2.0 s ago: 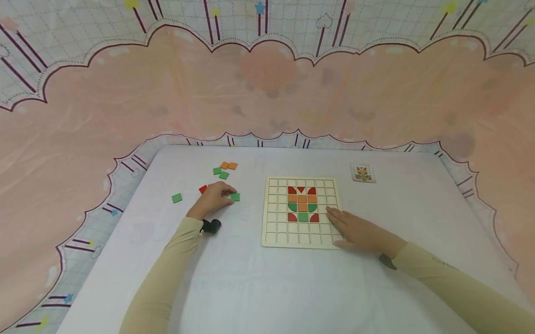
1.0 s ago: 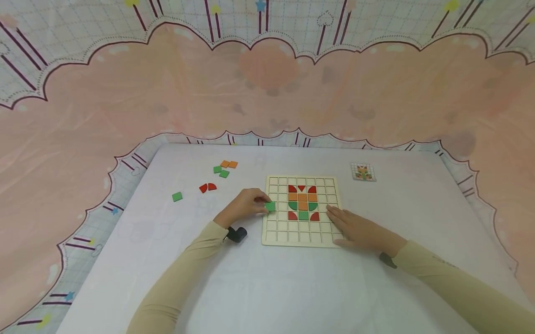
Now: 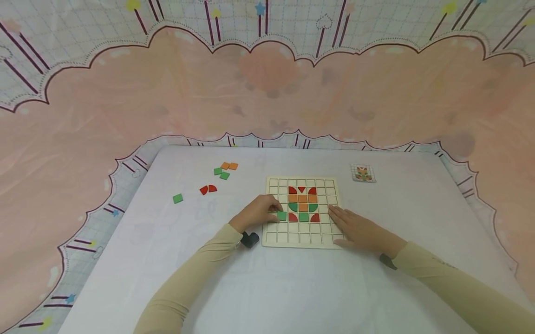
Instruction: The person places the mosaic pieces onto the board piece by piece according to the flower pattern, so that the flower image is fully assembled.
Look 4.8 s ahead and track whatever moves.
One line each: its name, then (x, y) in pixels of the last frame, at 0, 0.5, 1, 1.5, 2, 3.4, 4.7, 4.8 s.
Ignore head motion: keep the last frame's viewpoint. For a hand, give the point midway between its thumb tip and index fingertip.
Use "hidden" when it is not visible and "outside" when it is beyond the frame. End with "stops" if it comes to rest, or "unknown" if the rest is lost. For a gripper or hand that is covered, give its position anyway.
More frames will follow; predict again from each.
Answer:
green square tile: (224, 175) (224, 175) (224, 175) (224, 175) (227, 178) (235, 183) (274, 193) (281, 194)
left hand: (276, 217) (275, 218) (262, 203) (223, 177) (224, 179) (230, 183) (268, 194) (274, 197)

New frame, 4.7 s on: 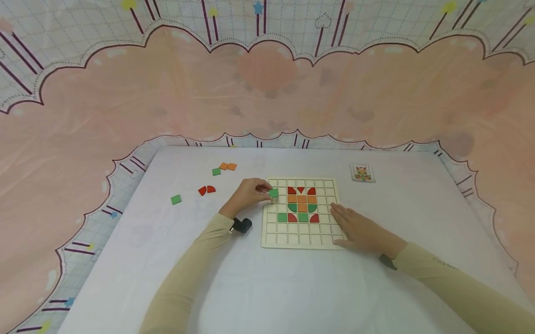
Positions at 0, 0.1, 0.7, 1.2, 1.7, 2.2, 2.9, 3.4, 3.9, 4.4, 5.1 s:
green square tile: (273, 193) (280, 195) (311, 210) (322, 217) stops
left hand: (267, 195) (273, 197) (304, 212) (315, 218) (314, 219) (315, 219) (307, 216) (278, 199) (243, 180) (217, 170) (210, 172)

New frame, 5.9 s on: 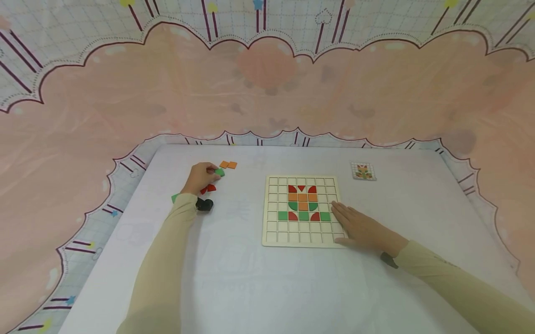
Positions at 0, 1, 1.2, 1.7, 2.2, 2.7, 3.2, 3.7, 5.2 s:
green square tile: (220, 173) (275, 198) (284, 207) (302, 222) (305, 226) stops
left hand: (214, 174) (269, 200) (278, 207) (295, 223) (297, 228) (298, 227) (298, 227) (298, 227) (248, 181)

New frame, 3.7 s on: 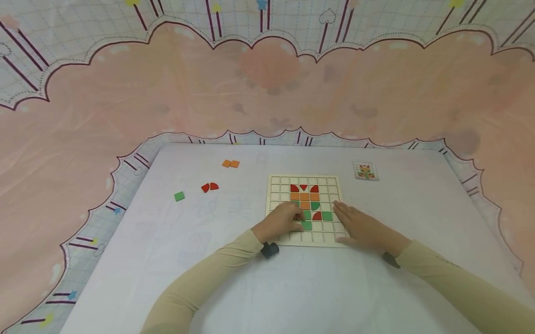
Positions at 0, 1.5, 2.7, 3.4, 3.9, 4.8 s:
orange square tile: (227, 163) (227, 163) (227, 165) (227, 168) (228, 169) (237, 181)
left hand: (299, 226) (250, 180) (223, 165) (221, 168) (222, 170) (232, 183)

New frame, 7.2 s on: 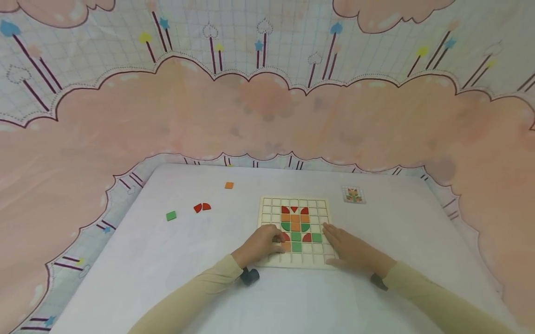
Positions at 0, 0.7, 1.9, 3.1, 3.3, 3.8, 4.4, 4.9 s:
orange square tile: (229, 186) (229, 186) (229, 188) (262, 202) (275, 215) (301, 240) (308, 247) (307, 247)
left hand: (280, 248) (251, 205) (225, 188) (257, 205) (270, 216) (297, 242) (302, 248) (300, 249)

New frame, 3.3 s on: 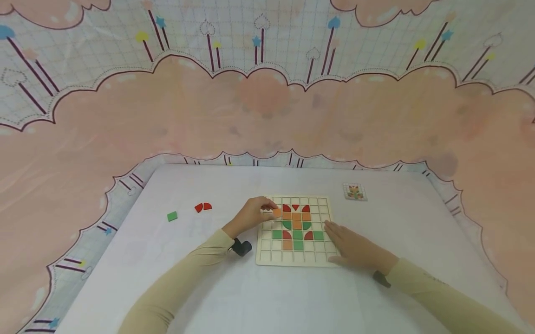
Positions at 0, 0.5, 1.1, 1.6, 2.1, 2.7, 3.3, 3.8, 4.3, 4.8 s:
orange square tile: (277, 212) (303, 237) (310, 243) stops
left hand: (271, 214) (299, 239) (304, 244) (302, 246) (299, 242) (241, 204) (204, 196) (194, 205) stops

